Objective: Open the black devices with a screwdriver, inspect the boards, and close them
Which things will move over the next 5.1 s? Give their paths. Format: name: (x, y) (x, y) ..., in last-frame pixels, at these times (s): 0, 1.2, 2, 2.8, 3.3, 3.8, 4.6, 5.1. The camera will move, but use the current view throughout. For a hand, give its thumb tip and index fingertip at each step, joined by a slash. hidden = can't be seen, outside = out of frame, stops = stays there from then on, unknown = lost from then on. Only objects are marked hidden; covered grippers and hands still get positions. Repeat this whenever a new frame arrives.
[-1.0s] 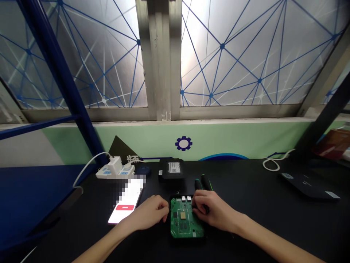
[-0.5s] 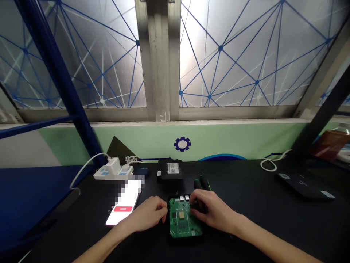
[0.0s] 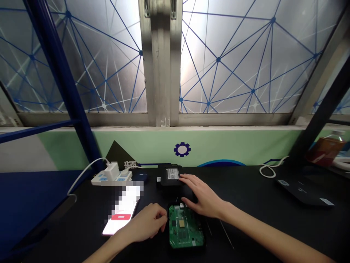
black device cover with white label: (172, 175) (195, 196) (189, 219) (185, 221) stops
left hand: (167, 218)/(161, 232) (168, 218)/(162, 234) (168, 218)/(163, 233) (167, 218)/(163, 233) (166, 218)/(163, 232) (166, 217)/(163, 232) (168, 216)/(164, 232) (176, 219)/(162, 232)
right hand: (184, 199)/(178, 180) (198, 215)/(194, 188) (198, 254)/(186, 210) (192, 255)/(183, 214) (190, 256)/(182, 215) (190, 257)/(182, 216) (192, 255)/(181, 216) (192, 254)/(180, 212)

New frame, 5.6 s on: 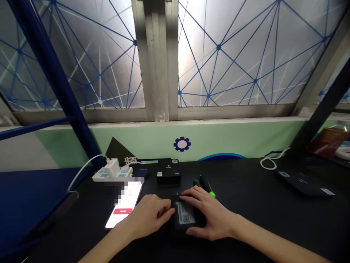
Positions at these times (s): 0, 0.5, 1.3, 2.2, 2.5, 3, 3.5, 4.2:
left hand: (174, 208)/(160, 219) (176, 221)/(159, 223) (177, 233)/(161, 225) (176, 238)/(160, 226) (176, 237)/(160, 226) (176, 239)/(159, 226) (176, 215)/(159, 221) (174, 207)/(158, 219)
right hand: (189, 240)/(179, 198) (189, 243)/(178, 201) (189, 244)/(177, 201) (193, 239)/(180, 200) (193, 240)/(182, 206) (192, 224)/(188, 208) (210, 181)/(219, 187) (208, 191)/(217, 194)

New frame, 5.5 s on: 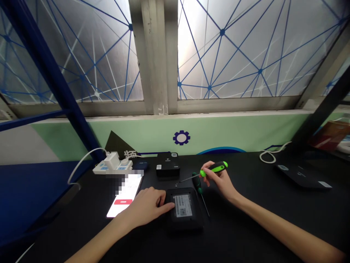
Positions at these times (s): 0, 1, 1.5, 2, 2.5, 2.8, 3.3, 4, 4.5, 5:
small screw: (177, 185) (178, 183) (179, 185) (179, 192) (180, 191) (180, 190) (179, 191) (178, 189) (174, 187) (174, 189)
left hand: (174, 203)/(159, 209) (177, 209)/(171, 191) (177, 209)/(170, 189) (176, 207)/(178, 190) (175, 207)/(179, 193) (176, 207)/(180, 197) (174, 202)/(178, 190) (173, 204)/(179, 194) (172, 200)/(175, 197) (171, 197)/(175, 196)

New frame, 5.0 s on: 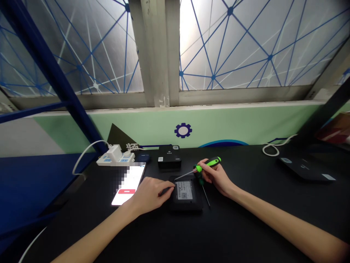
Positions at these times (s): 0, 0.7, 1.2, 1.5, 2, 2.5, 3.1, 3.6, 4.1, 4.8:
lime green and black screwdriver: (203, 167) (206, 167) (207, 166) (212, 163) (218, 160) (217, 161) (211, 164) (207, 166) (210, 164) (211, 167)
small screw: (175, 180) (177, 184) (179, 183) (184, 179) (192, 179) (192, 179) (185, 182) (181, 186) (186, 186) (192, 198)
left hand: (172, 188)/(176, 187) (172, 188)/(176, 185) (174, 196)/(182, 192) (174, 195)/(181, 191) (174, 196)/(181, 190) (174, 196)/(181, 190) (174, 196)/(181, 191) (174, 196)/(182, 190) (172, 189)/(174, 177) (175, 192)/(173, 177)
right hand: (201, 163)/(199, 167) (204, 162)/(205, 165) (205, 161)/(205, 165) (209, 157)/(210, 162) (215, 155)/(216, 160) (213, 156)/(214, 161) (207, 159)/(208, 164) (204, 160)/(204, 166) (207, 159)/(208, 163) (206, 160)/(207, 165)

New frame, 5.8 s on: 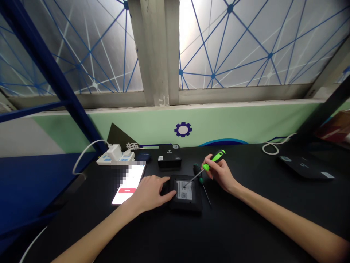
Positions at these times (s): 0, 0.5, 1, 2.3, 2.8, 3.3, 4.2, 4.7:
lime green and black screwdriver: (208, 165) (210, 164) (212, 162) (192, 156) (194, 161) stops
small screw: (184, 187) (183, 181) (186, 178) hidden hidden hidden hidden hidden
right hand: (206, 159)/(206, 166) (206, 160)/(207, 165) (209, 157)/(209, 163) (186, 161)/(186, 162) (189, 170)/(186, 173) stops

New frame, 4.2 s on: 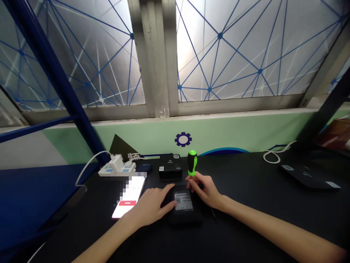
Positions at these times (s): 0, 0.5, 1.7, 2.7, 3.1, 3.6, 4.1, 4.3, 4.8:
left hand: (176, 201)/(175, 185) (176, 201)/(175, 185) (175, 202)/(173, 185) (175, 200)/(174, 186) (177, 200)/(176, 187) (179, 196)/(176, 186) stops

